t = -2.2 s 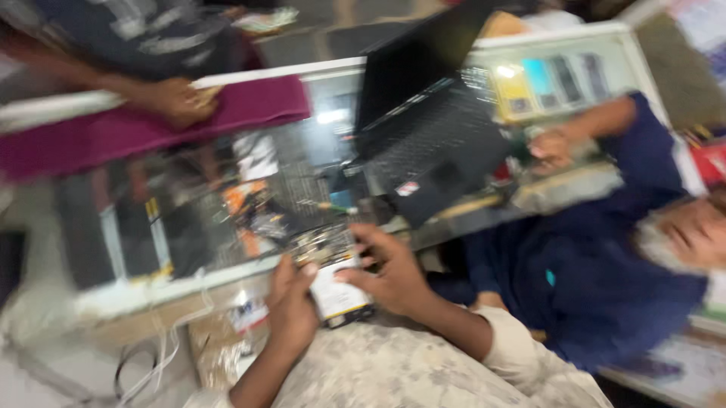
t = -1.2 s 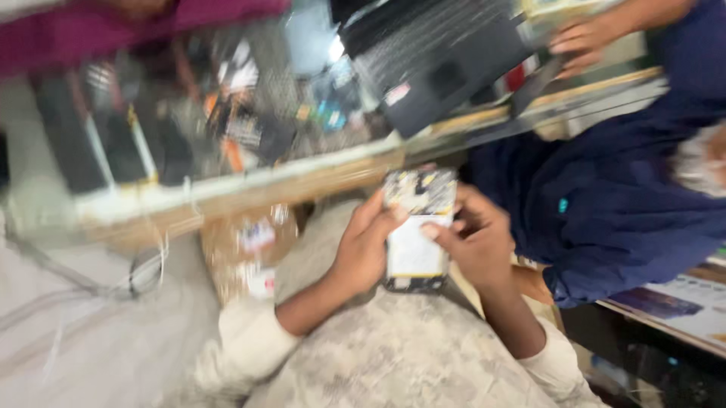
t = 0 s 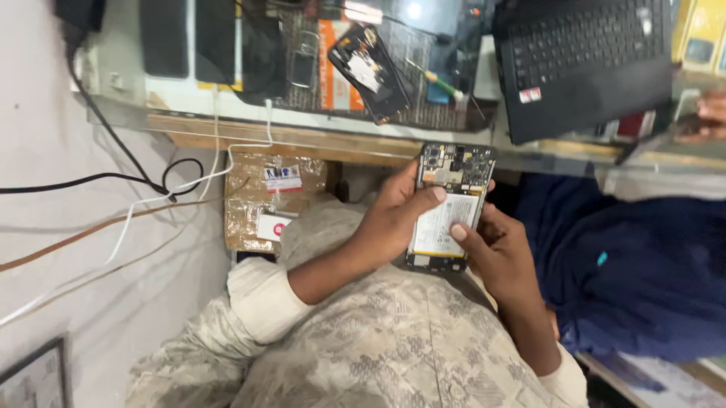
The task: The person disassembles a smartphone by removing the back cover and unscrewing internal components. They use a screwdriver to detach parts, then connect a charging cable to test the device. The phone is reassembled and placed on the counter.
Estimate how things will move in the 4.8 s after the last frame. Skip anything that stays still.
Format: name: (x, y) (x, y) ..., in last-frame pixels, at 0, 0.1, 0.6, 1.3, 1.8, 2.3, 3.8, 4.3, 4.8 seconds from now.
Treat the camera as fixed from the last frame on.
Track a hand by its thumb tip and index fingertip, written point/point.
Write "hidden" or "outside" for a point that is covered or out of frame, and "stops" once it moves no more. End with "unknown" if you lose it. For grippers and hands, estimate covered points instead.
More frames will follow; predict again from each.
opened smartphone with exposed battery: (449, 207) (445, 199) (424, 185) (417, 218) (335, 272) (309, 226) (300, 243) (317, 238) (361, 183)
left hand: (443, 191)/(464, 163) (442, 185)/(456, 157) (431, 177)/(438, 149) (416, 205)/(402, 180) (319, 261)/(310, 231) (269, 220)/(301, 191) (230, 266)/(268, 194) (251, 239)/(272, 223) (305, 160)/(322, 157)
right hand: (454, 226)/(450, 209) (453, 228)/(451, 205) (433, 209)/(441, 198) (438, 217)/(418, 162) (403, 221)/(407, 141) (359, 213)/(361, 250) (347, 196)/(347, 224) (343, 191)/(340, 203) (390, 187)/(384, 173)

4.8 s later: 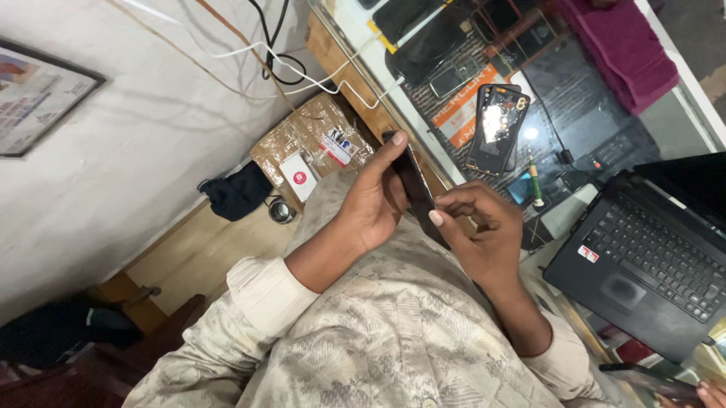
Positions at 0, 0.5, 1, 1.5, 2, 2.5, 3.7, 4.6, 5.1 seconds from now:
opened smartphone with exposed battery: (416, 190) (439, 210) (438, 208) (337, 212) (234, 216) (192, 219) (337, 140) (362, 155) (355, 150)
white charging cable: (323, 87) (323, 87) (323, 87) (323, 87) (311, 86) (337, 97) (266, 89) (319, 84) (327, 72)
left hand: (398, 135)/(407, 147) (446, 159)/(447, 169) (425, 140)/(432, 159) (299, 147)/(381, 155) (193, 152)/(283, 166) (140, 161)/(243, 172) (296, 82)/(376, 69) (325, 106)/(373, 90) (319, 103)/(364, 90)
right hand: (435, 213)/(441, 199) (461, 204)/(457, 202) (461, 195)/(452, 197) (381, 168)/(380, 164) (399, 79)/(407, 85) (419, 78)/(428, 89) (408, 197)/(416, 185) (419, 208)/(431, 205) (420, 207)/(416, 208)

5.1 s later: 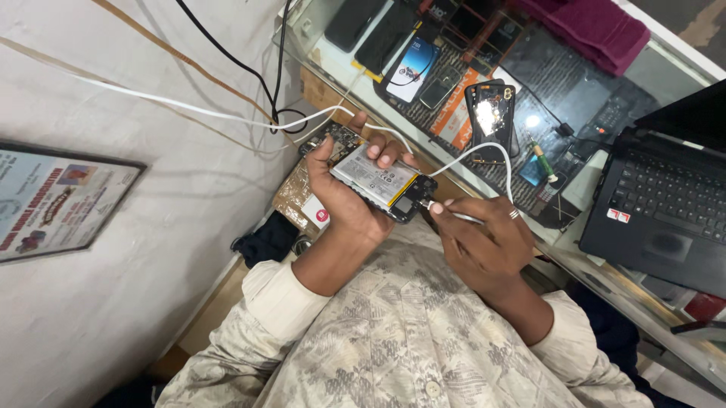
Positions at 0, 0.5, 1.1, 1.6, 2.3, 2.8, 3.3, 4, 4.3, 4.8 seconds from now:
opened smartphone with exposed battery: (368, 171) (359, 166) (353, 169) (379, 177) (347, 188) (354, 185) (356, 175) (383, 156) (355, 157) (326, 164)
white charging cable: (329, 110) (282, 146) (297, 113) (244, 136) stops
left hand: (327, 139)/(363, 118) (329, 141)/(350, 119) (348, 141)/(345, 124) (377, 175)/(366, 143) (336, 177)/(334, 160) (342, 174)/(340, 157) (343, 160)/(345, 144) (366, 178)/(364, 141) (364, 167)/(361, 135) (287, 167)/(356, 154)
right hand: (438, 207)/(435, 207) (438, 199)/(432, 198) (389, 224)/(399, 192) (397, 222)/(399, 208) (363, 226)/(361, 215) (368, 223)/(367, 214) (376, 221)/(374, 209) (400, 204)/(400, 191) (358, 217)/(371, 190) (341, 199)/(357, 148)

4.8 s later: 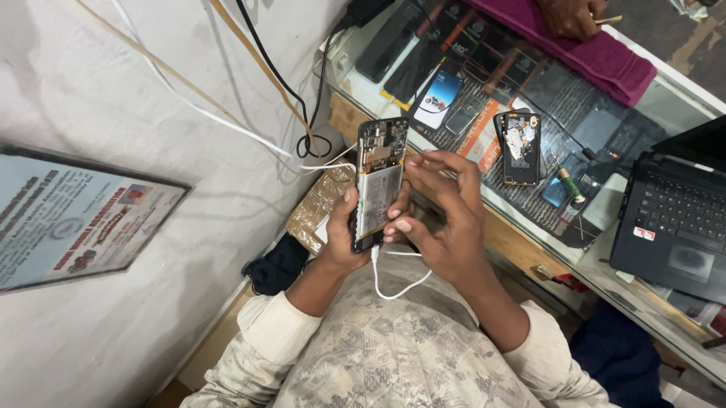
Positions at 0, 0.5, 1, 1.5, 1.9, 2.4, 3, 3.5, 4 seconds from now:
opened smartphone with exposed battery: (379, 184) (383, 178) (427, 167) (400, 184) (380, 213) (398, 208) (464, 168) (474, 151) (476, 143)
white charging cable: (323, 167) (323, 167) (323, 167) (323, 167) (323, 167) (323, 167) (375, 158) (382, 158) (382, 158)
left hand: (345, 186)/(404, 175) (360, 183)/(399, 202) (437, 206)/(403, 139) (416, 213)/(379, 167) (389, 234)/(362, 202) (411, 232)/(379, 191) (434, 230)/(423, 204) (404, 266)/(402, 246) (435, 240)/(434, 225)
right hand: (396, 216)/(413, 168) (385, 221)/(406, 158) (488, 210)/(434, 155) (408, 227)/(404, 214) (378, 248)/(377, 238) (393, 229)/(393, 214) (456, 180)/(465, 165) (484, 140)/(491, 133) (439, 230)/(443, 214)

